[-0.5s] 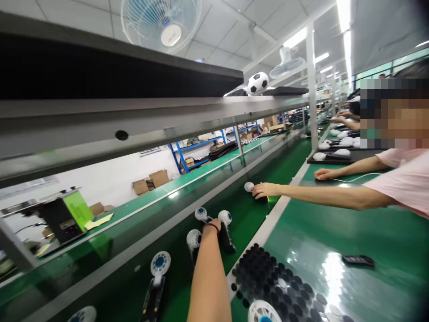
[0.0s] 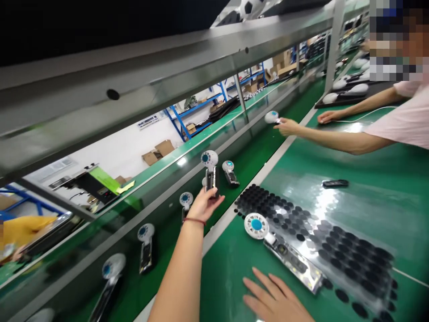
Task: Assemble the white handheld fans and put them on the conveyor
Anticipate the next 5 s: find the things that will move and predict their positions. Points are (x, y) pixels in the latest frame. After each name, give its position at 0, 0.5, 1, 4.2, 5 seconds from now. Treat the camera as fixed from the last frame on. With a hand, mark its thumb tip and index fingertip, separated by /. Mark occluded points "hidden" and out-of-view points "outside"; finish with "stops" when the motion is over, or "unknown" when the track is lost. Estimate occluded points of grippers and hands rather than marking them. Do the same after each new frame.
white handheld fan with blue hub: (210, 174) (228, 258) (233, 256) (226, 286) (236, 288)
left hand: (215, 187)/(216, 185) (243, 274)/(238, 266) (252, 275)/(235, 260) (223, 285)/(232, 284) (221, 285)/(225, 267)
right hand: (255, 320)/(242, 304) outside unknown

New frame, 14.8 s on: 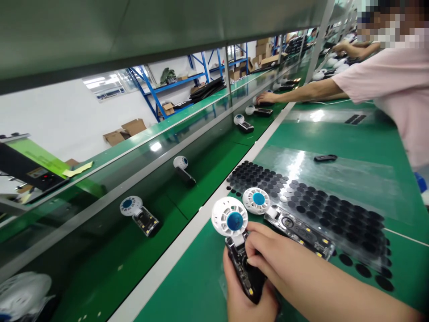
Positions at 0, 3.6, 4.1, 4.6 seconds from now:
white handheld fan with blue hub: hidden (231, 239) (235, 239) (241, 243)
left hand: (268, 271)/(231, 245) (218, 241)/(243, 242) (219, 238)/(243, 241) (225, 236)/(228, 226)

